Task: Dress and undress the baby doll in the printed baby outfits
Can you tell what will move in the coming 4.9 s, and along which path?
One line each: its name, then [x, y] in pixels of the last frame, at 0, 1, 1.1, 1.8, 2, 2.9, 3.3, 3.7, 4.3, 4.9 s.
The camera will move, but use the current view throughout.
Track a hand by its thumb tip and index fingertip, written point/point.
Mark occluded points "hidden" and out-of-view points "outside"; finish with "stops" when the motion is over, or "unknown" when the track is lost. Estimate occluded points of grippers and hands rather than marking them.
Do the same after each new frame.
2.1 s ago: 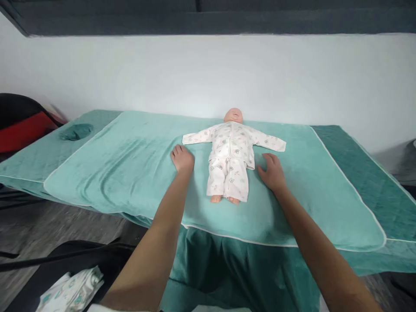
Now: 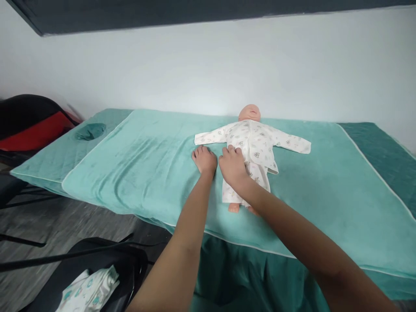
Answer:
white printed baby pants: [254, 179] [254, 179] [254, 179] [248, 182] [248, 183] [248, 183] [247, 182] [247, 182] [248, 186] [248, 188]
right hand: [225, 160]/[222, 162] [260, 163]/[256, 164] [255, 170]/[251, 171] [242, 201]/[240, 203] [241, 207]/[240, 207] [243, 210]/[234, 210] [244, 204]/[246, 203] [243, 209]/[241, 208] [264, 214]/[263, 203] [270, 214]/[268, 212]

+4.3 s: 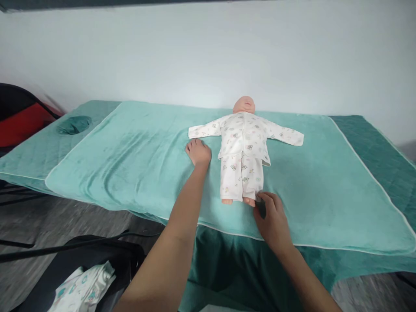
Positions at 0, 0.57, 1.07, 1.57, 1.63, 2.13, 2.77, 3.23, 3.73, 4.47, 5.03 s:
left hand: [203, 146]/[203, 143] [202, 146]/[203, 143] [202, 146]/[203, 143] [202, 145]/[202, 143] [202, 145]/[202, 142] [202, 146]/[202, 142] [224, 133]/[226, 136] [232, 134]/[230, 127] [225, 135]/[225, 135] [244, 123]/[248, 122] [244, 130]/[249, 129]
right hand: [257, 205]/[257, 194] [263, 204]/[261, 202] [248, 207]/[245, 199] [227, 202]/[224, 203] [228, 203]/[223, 204] [267, 145]/[271, 143] [264, 133]/[267, 136] [265, 129]/[262, 125] [283, 129]/[279, 128] [259, 121]/[258, 123] [255, 121]/[252, 126]

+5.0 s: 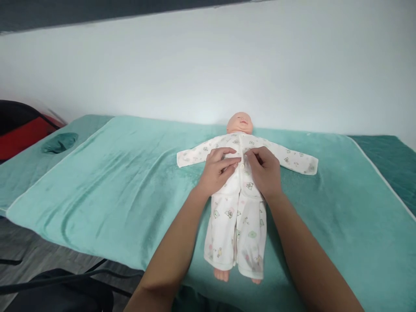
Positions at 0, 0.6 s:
left hand: [235, 164]/[243, 162] [236, 165]/[241, 153]
right hand: [250, 153]/[247, 159] [245, 160]/[239, 163]

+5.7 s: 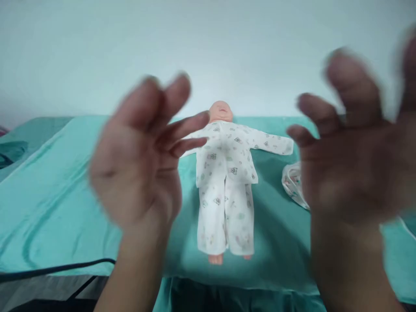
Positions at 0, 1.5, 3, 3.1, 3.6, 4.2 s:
left hand: [126, 116]/[144, 89] [214, 128]/[224, 125] [218, 140]/[221, 133] [218, 140]/[221, 134] [210, 141]/[221, 134] [211, 139]/[222, 133]
right hand: [373, 81]/[361, 46] [225, 132]/[220, 129] [221, 135]/[220, 137] [218, 138]/[219, 137] [217, 141]/[219, 141] [222, 135]/[222, 142]

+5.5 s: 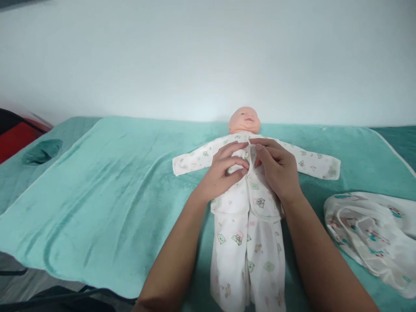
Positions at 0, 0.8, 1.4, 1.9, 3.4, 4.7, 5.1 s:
white printed baby shirt: [248, 177] [248, 174] [247, 175] [247, 174] [290, 170] [284, 174] [285, 181]
left hand: [246, 170]/[250, 171] [250, 180]/[249, 177] [249, 177]/[249, 179] [247, 177]/[248, 180] [194, 150]/[191, 149] [204, 152]/[215, 141] [213, 155]/[220, 139]
right hand: [259, 146]/[257, 167] [262, 169]/[252, 177] [259, 170]/[256, 180] [246, 174]/[252, 175] [305, 153]/[302, 152] [283, 144]/[271, 135] [272, 156]/[266, 141]

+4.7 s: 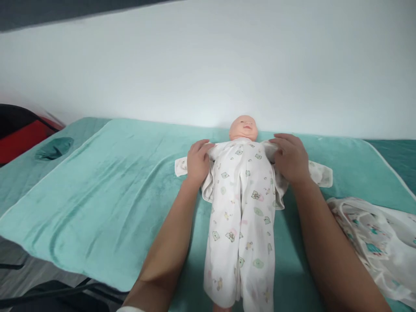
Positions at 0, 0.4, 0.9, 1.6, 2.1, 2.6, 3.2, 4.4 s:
baby doll: [243, 198] [243, 198] [243, 198] [246, 205] [255, 199] [256, 203] [249, 203] [235, 199]
white printed baby shirt: [278, 180] [280, 187] [281, 187] [211, 183] [215, 179] [216, 182] [215, 182] [280, 180]
left hand: [205, 156]/[215, 147] [213, 160]/[221, 145] [210, 162]/[215, 147] [203, 154]/[204, 152] [196, 156]/[199, 159] [197, 162]/[198, 149] [208, 162]/[206, 150] [270, 161]/[275, 157]
right hand: [279, 152]/[268, 143] [269, 163]/[264, 149] [276, 162]/[267, 147] [213, 158]/[214, 157] [221, 153]/[223, 149] [221, 155]/[223, 151] [261, 151]/[255, 146] [295, 164]/[291, 158]

